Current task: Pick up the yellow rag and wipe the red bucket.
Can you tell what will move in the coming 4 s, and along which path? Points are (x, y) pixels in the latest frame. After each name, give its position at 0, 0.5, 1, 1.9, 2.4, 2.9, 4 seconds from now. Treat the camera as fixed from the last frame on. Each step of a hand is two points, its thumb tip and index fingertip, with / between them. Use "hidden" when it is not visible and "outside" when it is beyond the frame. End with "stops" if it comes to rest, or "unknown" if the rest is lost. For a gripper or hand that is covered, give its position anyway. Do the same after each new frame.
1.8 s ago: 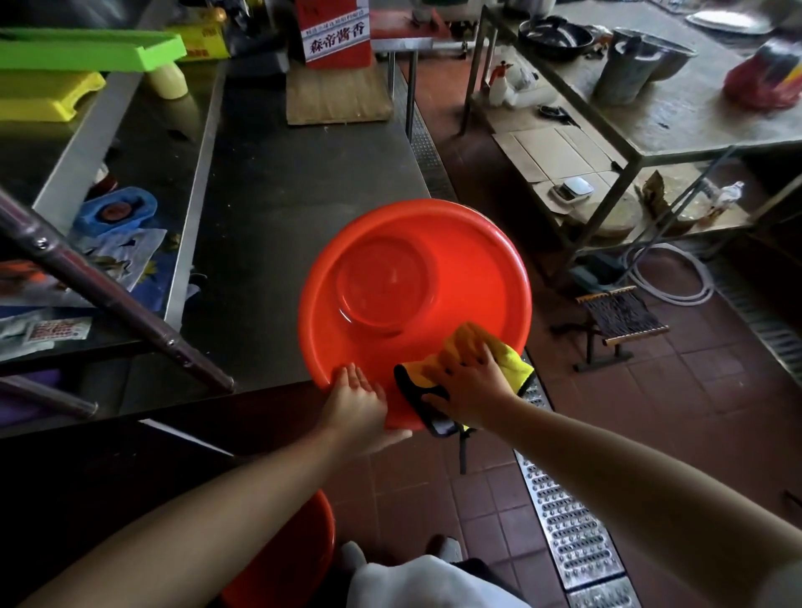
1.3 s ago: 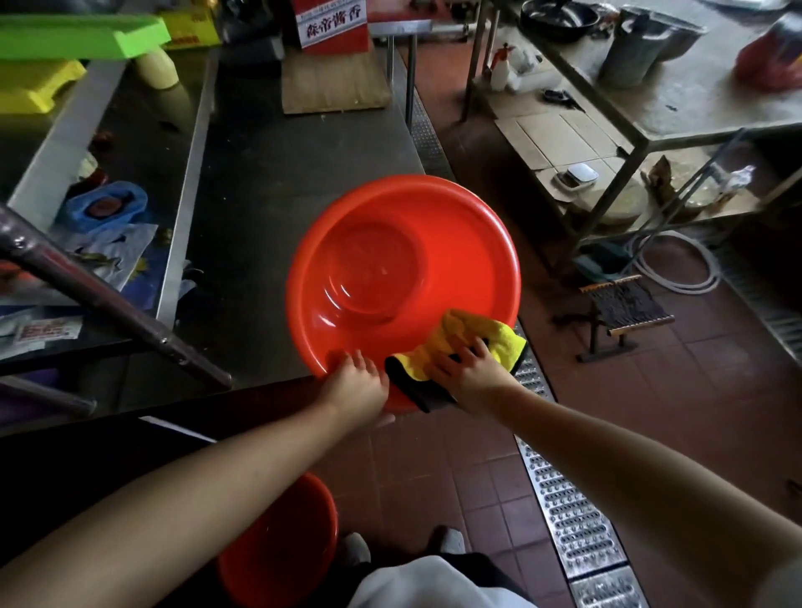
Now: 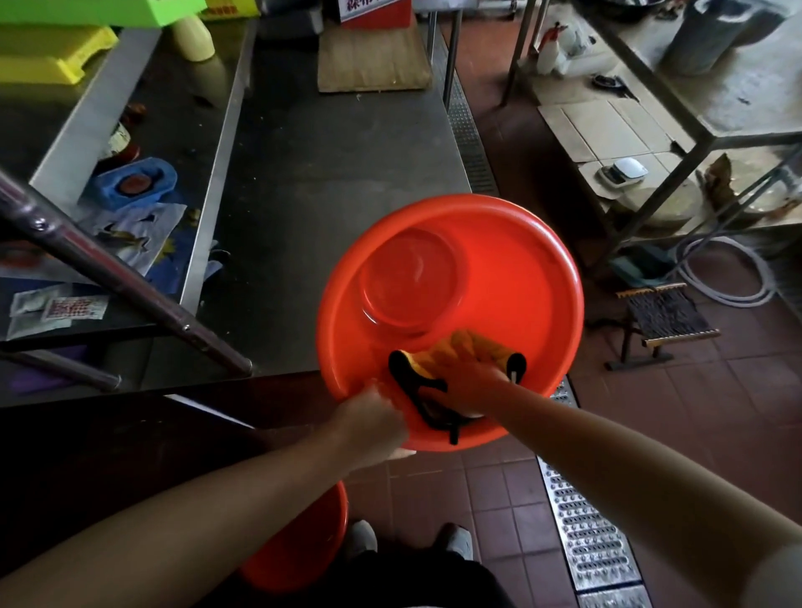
red bucket with wire handle: (449, 320) (458, 322) (468, 325) (455, 315) (461, 321) (458, 313) (453, 308)
yellow rag with black trim: (456, 374) (468, 344) (444, 344) (472, 393) (451, 356) (447, 357) (508, 381)
left hand: (395, 454)/(368, 425) (367, 447)/(365, 421) (379, 454)/(372, 422) (403, 431)/(389, 409) (402, 435)/(384, 427) (410, 436)/(380, 423) (343, 382)/(354, 335)
right hand: (424, 385)/(425, 354) (436, 354)/(450, 330) (415, 344)/(420, 328) (428, 402)/(436, 367) (415, 363)/(423, 340) (413, 367)/(419, 344) (521, 450)/(500, 401)

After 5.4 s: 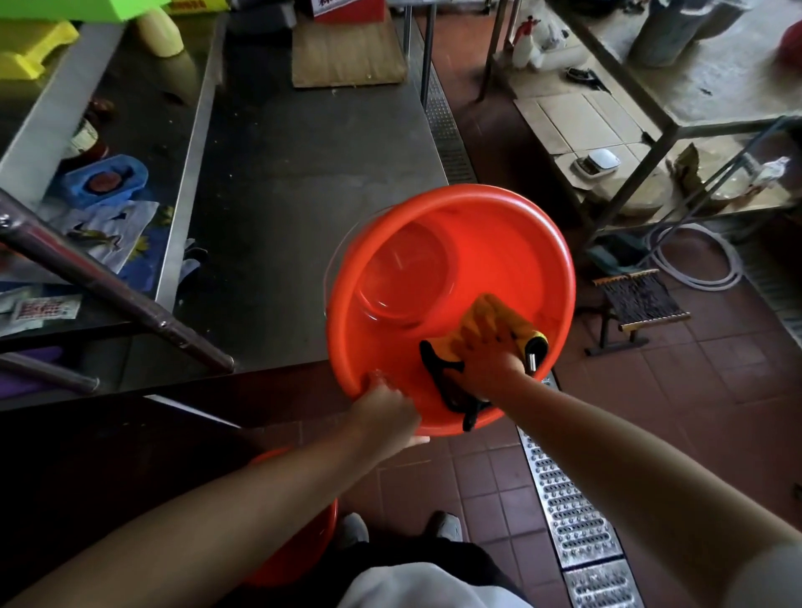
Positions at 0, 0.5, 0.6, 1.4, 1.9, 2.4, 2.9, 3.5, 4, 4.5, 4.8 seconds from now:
red bucket with wire handle: (450, 307) (453, 323) (453, 325) (470, 327) (464, 323) (457, 322) (467, 320) (446, 307) (444, 301) (413, 294) (418, 284)
yellow rag with black trim: (484, 351) (454, 367) (441, 374) (445, 342) (448, 359) (471, 403) (444, 347) (441, 351) (460, 390) (471, 364) (468, 364)
left hand: (423, 437)/(391, 403) (405, 424)/(392, 387) (411, 421)/(389, 385) (382, 440)/(369, 404) (393, 429)/(382, 397) (390, 412)/(391, 386) (405, 442)/(388, 403) (388, 420)/(379, 412) (367, 404)/(364, 402) (321, 395)/(325, 341) (408, 421)/(382, 378)
right hand: (447, 366)/(456, 331) (415, 378)/(426, 348) (409, 387)/(411, 353) (415, 354)/(417, 328) (411, 368)/(419, 344) (425, 413)/(433, 378) (410, 356)/(417, 331) (408, 365)/(409, 339) (436, 444)/(422, 377) (478, 413)/(458, 379) (461, 412)/(443, 374)

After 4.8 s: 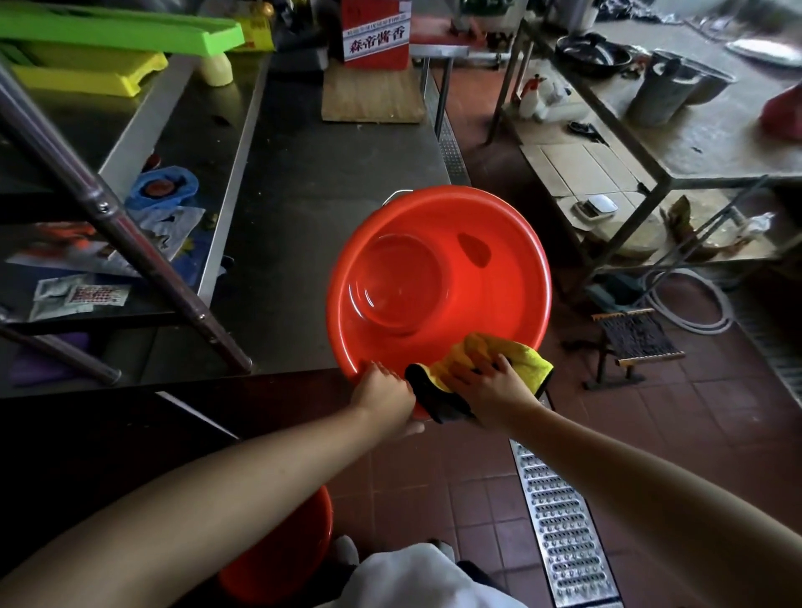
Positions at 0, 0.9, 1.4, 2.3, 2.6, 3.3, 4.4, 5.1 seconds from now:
red bucket with wire handle: (439, 297) (447, 321) (457, 329) (452, 326) (460, 330) (455, 328) (463, 326) (452, 322)
yellow rag with black trim: (480, 375) (460, 381) (474, 365) (428, 368) (433, 352) (473, 404) (441, 365) (463, 402)
left hand: (423, 424)/(399, 383) (411, 431)/(393, 405) (389, 429)/(382, 416) (377, 441)/(368, 431) (386, 440)/(371, 424) (393, 420)/(390, 403) (386, 424)/(381, 419) (366, 408)/(360, 383)
right hand: (472, 419)/(455, 383) (424, 395)/(425, 364) (438, 377)/(451, 350) (398, 377)/(399, 349) (401, 359)/(410, 341) (436, 418)/(436, 384) (413, 375)/(415, 353) (442, 456)/(428, 381)

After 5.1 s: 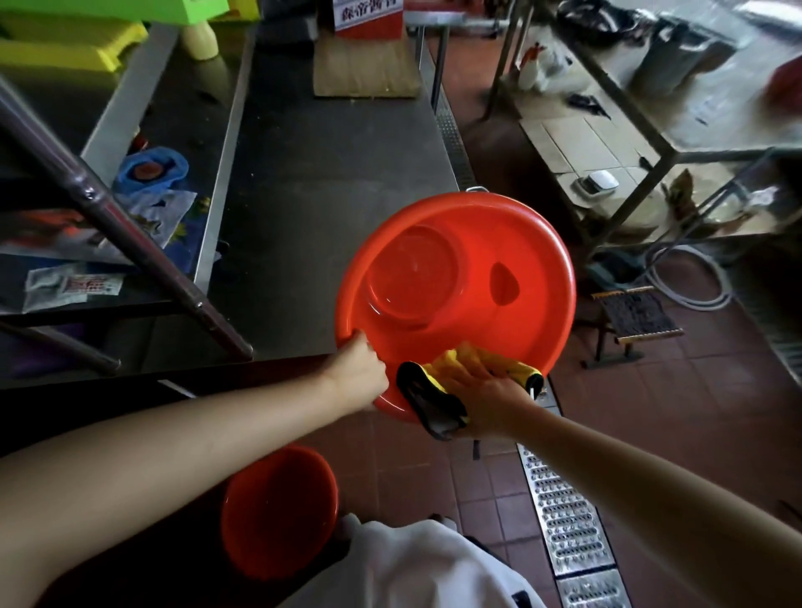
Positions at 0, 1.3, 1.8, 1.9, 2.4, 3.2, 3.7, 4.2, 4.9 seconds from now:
red bucket with wire handle: (455, 305) (441, 312) (454, 325) (454, 326) (457, 324) (460, 324) (454, 318) stops
yellow rag with black trim: (466, 385) (472, 361) (449, 374) (447, 374) (450, 349) (444, 364) (469, 399) (447, 364) (441, 372)
left hand: (370, 393)/(362, 368) (415, 431)/(379, 395) (373, 445)/(364, 414) (370, 431)/(363, 411) (364, 440)/(364, 412) (391, 432)/(376, 403) (390, 417)/(389, 380) (410, 423)/(397, 390) (384, 418)/(373, 395)
right hand: (446, 438)/(431, 365) (434, 379)/(439, 350) (409, 382)/(416, 353) (418, 383)/(415, 350) (418, 358)/(429, 333) (409, 369)/(415, 345) (426, 408)/(430, 373) (411, 370)/(416, 345) (405, 381)/(409, 350)

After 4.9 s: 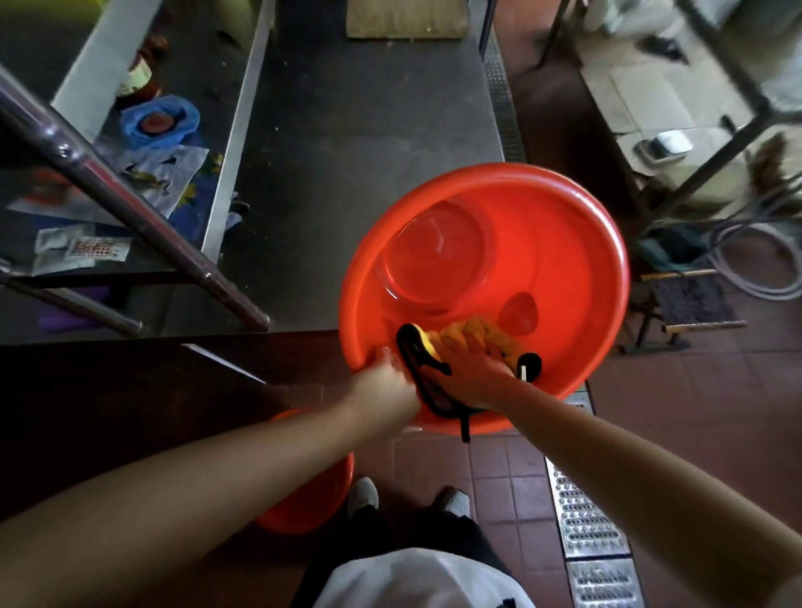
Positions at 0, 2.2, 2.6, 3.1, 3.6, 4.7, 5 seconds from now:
red bucket with wire handle: (484, 297) (514, 351) (487, 290) (455, 225) (453, 216) stops
yellow rag with black trim: (465, 360) (485, 365) (443, 265) (443, 265) (443, 265) (425, 265) (435, 263)
left hand: (399, 409)/(388, 383) (399, 438)/(409, 445) (402, 391)/(402, 390) (404, 284)/(428, 227) (417, 246)/(419, 191) (391, 217)/(380, 175) (388, 219)/(382, 179)
right hand: (424, 368)/(431, 333) (474, 364)/(460, 346) (471, 330)/(471, 299) (478, 248)/(480, 223) (441, 255)/(441, 213) (402, 293)/(392, 265) (421, 289)/(409, 254)

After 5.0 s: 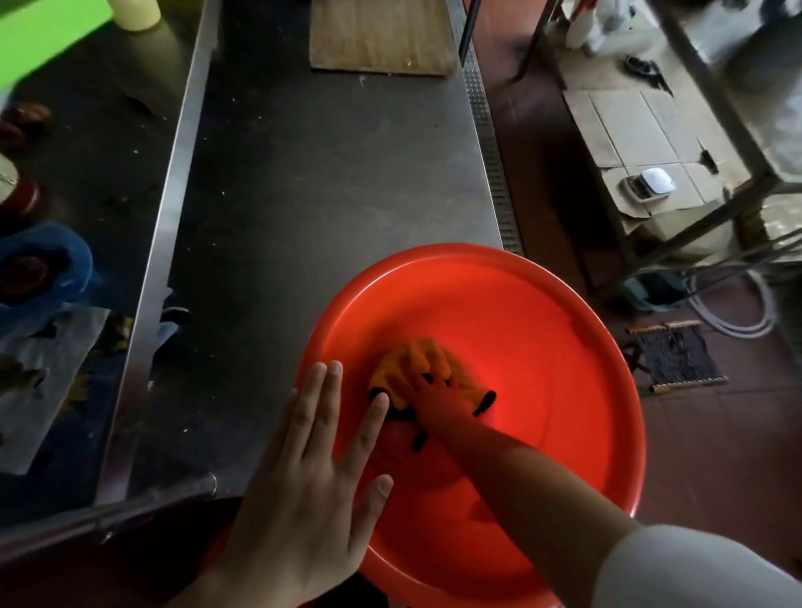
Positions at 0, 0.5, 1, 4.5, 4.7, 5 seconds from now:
yellow rag with black trim: (427, 381) (427, 384) (436, 397) hidden (437, 399) (441, 353)

